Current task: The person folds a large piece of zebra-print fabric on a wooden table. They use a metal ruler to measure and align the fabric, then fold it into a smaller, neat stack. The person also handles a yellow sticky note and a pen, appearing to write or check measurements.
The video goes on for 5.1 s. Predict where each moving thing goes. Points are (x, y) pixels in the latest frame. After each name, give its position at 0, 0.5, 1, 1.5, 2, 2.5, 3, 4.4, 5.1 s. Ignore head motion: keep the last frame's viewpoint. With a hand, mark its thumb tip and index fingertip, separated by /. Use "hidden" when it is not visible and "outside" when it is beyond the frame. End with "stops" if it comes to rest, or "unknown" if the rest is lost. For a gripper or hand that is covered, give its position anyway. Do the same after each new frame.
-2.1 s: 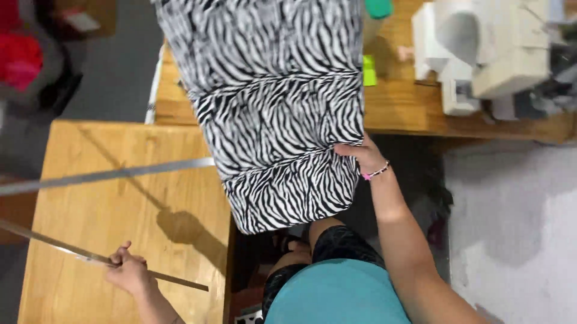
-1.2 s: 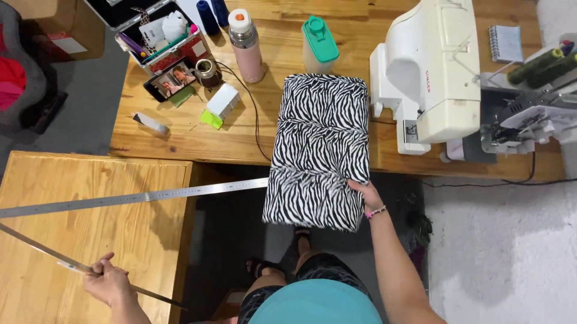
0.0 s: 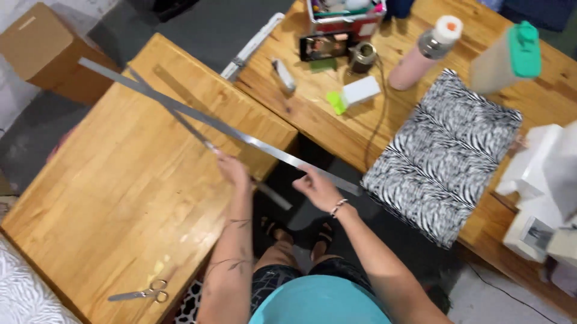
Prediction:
long metal ruler: (221, 126) (216, 122) (218, 122) (227, 104) (232, 101) (236, 108) stops
shorter metal ruler: (207, 144) (208, 118) (208, 112) (217, 90) (218, 87) hidden hidden hidden hidden
thin pencil: (195, 158) (205, 143) (209, 131) (217, 113) (279, 123) (329, 98) (328, 95) (353, 94) (353, 94)
metal scissors: (142, 293) (142, 293) (142, 293) (142, 293) (142, 293) (142, 293) (142, 293) (142, 293) (130, 293)
left hand: (219, 154)/(231, 156) (210, 142)/(221, 140) (198, 123)/(207, 118) (207, 104)/(217, 101) (267, 113)/(277, 110) (233, 168)/(237, 165) (169, 241)/(171, 239) (166, 240)/(167, 236) (141, 287)/(130, 294)
right hand: (297, 182)/(299, 169) (280, 159)/(285, 149) (286, 156)/(282, 143) (288, 147)/(285, 134) (285, 137)/(282, 128) (333, 111)/(335, 108) (334, 106)/(335, 104) (323, 119)/(336, 116) (251, 163)/(246, 157)

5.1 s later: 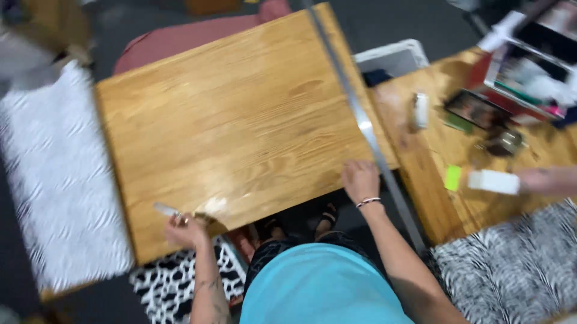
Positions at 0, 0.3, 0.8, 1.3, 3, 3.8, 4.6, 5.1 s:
metal scissors: (176, 215) (182, 220) (186, 211) (228, 162) (403, 103) (409, 119) stops
large zebra-print fabric sheet: (65, 180) (46, 192) (30, 199) (63, 196) (208, 136) (186, 147) (169, 150) (182, 148)
left hand: (185, 215)/(173, 215) (124, 248)/(99, 266) (84, 250)/(91, 263) (197, 194)/(213, 208) (313, 178)/(309, 168) (264, 186)/(247, 171) (182, 215)/(163, 199) (161, 211)/(136, 212)
right hand: (344, 171)/(344, 164) (218, 206)/(214, 202) (190, 218)/(187, 203) (221, 157)/(224, 165) (397, 112)/(400, 107) (253, 163)/(268, 130) (349, 128)/(335, 106) (354, 139)/(367, 131)

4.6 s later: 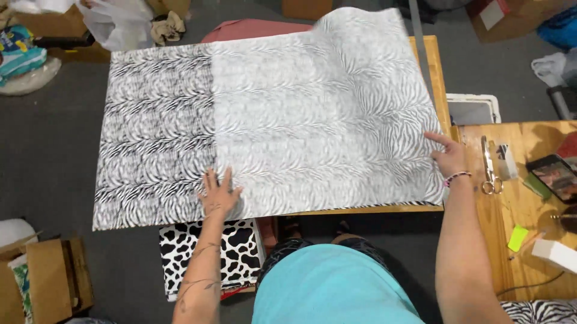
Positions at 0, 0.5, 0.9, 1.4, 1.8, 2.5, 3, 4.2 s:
large zebra-print fabric sheet: (266, 126) (267, 128) (257, 133) (277, 136) (279, 133) (267, 133) (265, 132) (273, 134)
left hand: (244, 189)/(231, 169) (224, 179)/(202, 172) (215, 174)/(211, 177) (215, 170)/(216, 175) (218, 172)/(218, 175) (214, 174)/(212, 176) (214, 174)/(210, 175) (225, 143)/(211, 149)
right hand: (431, 159)/(423, 134) (421, 172)/(436, 168) (427, 184)/(437, 182) (428, 185)/(440, 181) (429, 184)/(442, 180) (385, 187)/(415, 171) (383, 201)/(418, 174) (357, 185)/(371, 173)

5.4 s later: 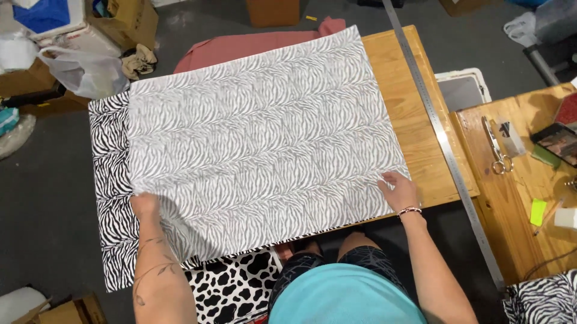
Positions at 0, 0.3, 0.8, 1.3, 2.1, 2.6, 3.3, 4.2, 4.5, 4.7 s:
small folded zebra-print fabric stack: (543, 302) (543, 302) (543, 302) outside (561, 322) (556, 301) (558, 301) (555, 309) stops
neon yellow note with handwriting: hidden hidden hidden hidden hidden outside outside outside (548, 194) (476, 185)
left hand: (142, 194)/(140, 200) (143, 184)/(128, 187) (332, 185)/(322, 165) (508, 233)/(510, 229) outside/(563, 297) (567, 308)/(557, 289) (560, 304)/(554, 285) outside (535, 189)/(539, 170) (461, 184)/(461, 162)
right hand: (378, 183)/(382, 176) (395, 182)/(397, 177) (552, 237)/(554, 234) outside outside outside outside outside (546, 222)/(553, 230) (476, 210)/(484, 215)

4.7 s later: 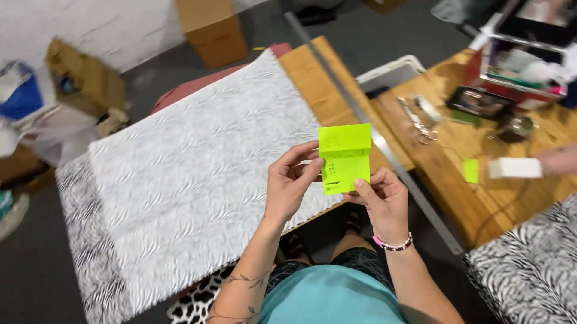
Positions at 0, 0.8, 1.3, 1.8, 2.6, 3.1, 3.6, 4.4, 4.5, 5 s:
neon yellow note with handwriting: (345, 158) (273, 186) (279, 182) (259, 188) (264, 186) (262, 187) (259, 191) (263, 183) stops
left hand: (322, 161)/(321, 142) (248, 196)/(246, 177) (256, 190)/(256, 174) (235, 193)/(239, 179) (242, 198)/(255, 196) (249, 208)/(243, 179) (235, 203)/(234, 182) (252, 207)/(240, 174) stops
right hand: (358, 180)/(368, 183) (295, 201)/(307, 202) (297, 199)/(309, 201) (279, 203)/(292, 203) (288, 194)/(292, 195) (277, 193)/(278, 185) (270, 198)/(275, 194) (256, 199)/(263, 184) stops

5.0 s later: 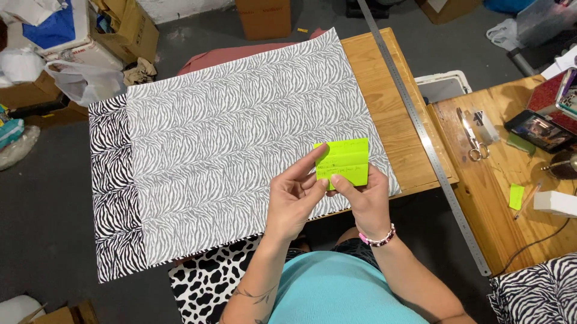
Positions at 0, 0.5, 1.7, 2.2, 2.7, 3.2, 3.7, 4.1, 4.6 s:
neon yellow note with handwriting: (342, 164) (339, 169) (340, 174) (341, 175) (343, 174) (378, 159) (459, 130) (531, 133) (552, 142)
left hand: (329, 184)/(324, 147) (315, 175)/(312, 141) (315, 175)/(314, 149) (316, 176)/(315, 149) (319, 175)/(319, 148) (355, 159)/(353, 136) (431, 130)/(428, 112) (512, 124)/(510, 107) (529, 129)/(532, 114)
right hand: (330, 177)/(334, 163) (327, 184)/(333, 165) (329, 190)/(334, 172) (329, 191)/(335, 172) (332, 190)/(338, 171) (365, 174)/(369, 160) (449, 142)/(453, 134) (517, 142)/(517, 135) (534, 202)/(537, 203)

